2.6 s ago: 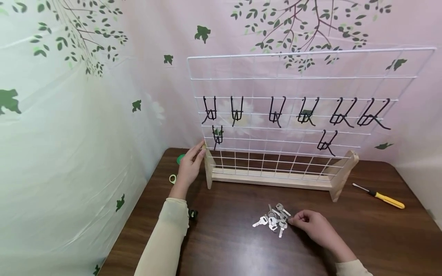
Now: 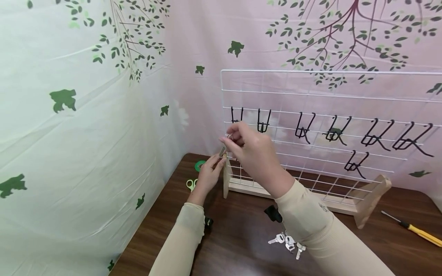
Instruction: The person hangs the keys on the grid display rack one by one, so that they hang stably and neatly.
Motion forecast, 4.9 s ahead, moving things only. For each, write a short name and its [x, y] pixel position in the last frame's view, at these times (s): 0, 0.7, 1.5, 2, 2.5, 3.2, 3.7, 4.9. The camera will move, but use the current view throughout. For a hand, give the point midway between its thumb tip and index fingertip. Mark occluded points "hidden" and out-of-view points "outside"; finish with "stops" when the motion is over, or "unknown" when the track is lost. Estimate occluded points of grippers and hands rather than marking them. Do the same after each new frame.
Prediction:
silver key with ring: [224, 149] [225, 143] [231, 135] [233, 134] [234, 129] stops
right hand: [227, 137] [229, 131] [233, 128] [238, 129] [247, 145] [316, 191] [313, 220] [300, 228]

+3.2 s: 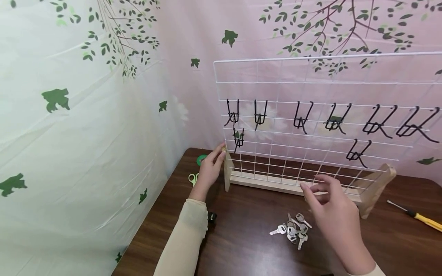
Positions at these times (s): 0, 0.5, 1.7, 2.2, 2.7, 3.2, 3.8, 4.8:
silver key with ring: [303, 220] [303, 220] [298, 218] [296, 216] [296, 216] [297, 217] [298, 219] [289, 221]
right hand: [315, 183] [314, 212] [302, 220] [298, 216] [300, 218] [302, 219] [299, 220] [287, 215]

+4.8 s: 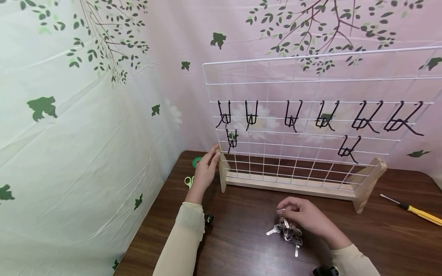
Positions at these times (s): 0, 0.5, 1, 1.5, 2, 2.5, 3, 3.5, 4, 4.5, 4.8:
silver key with ring: [284, 219] [275, 216] [267, 210] [257, 193] [242, 171] [234, 166] [237, 162] [238, 157] [235, 149] stops
right hand: [282, 214] [273, 213] [264, 208] [252, 185] [241, 165] [233, 159] [236, 155] [241, 154] [266, 166] [293, 205] [293, 223]

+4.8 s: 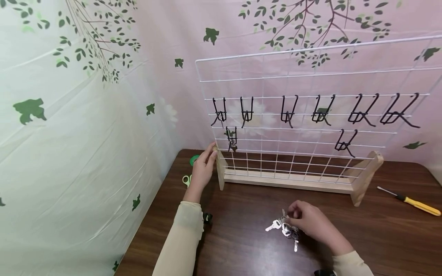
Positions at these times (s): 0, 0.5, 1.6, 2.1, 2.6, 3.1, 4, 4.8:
silver key with ring: [274, 225] [274, 225] [270, 220] [268, 220] [264, 223] [255, 211] [245, 157] [244, 141]
right hand: [291, 219] [282, 228] [279, 227] [276, 227] [271, 225] [254, 211] [245, 153] [243, 136]

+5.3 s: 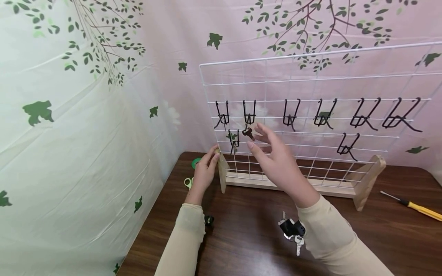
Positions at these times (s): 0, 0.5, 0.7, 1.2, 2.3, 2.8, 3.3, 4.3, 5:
silver key with ring: [284, 219] [284, 219] [284, 219] [284, 219] [281, 220] [280, 218] [281, 220] [273, 230] [270, 225]
right hand: [256, 131] [274, 153] [287, 169] [301, 200] [284, 223] [283, 223] [284, 226] [274, 234] [275, 230]

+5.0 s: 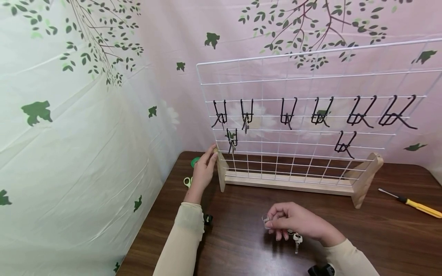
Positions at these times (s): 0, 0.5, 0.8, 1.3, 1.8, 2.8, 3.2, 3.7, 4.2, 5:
silver key with ring: [268, 223] [272, 210] [276, 199] [284, 172] [294, 148] [293, 136] [286, 135] [287, 131] stops
right hand: [273, 228] [276, 214] [282, 204] [294, 177] [299, 151] [296, 139] [292, 138] [297, 149] [304, 178] [289, 231]

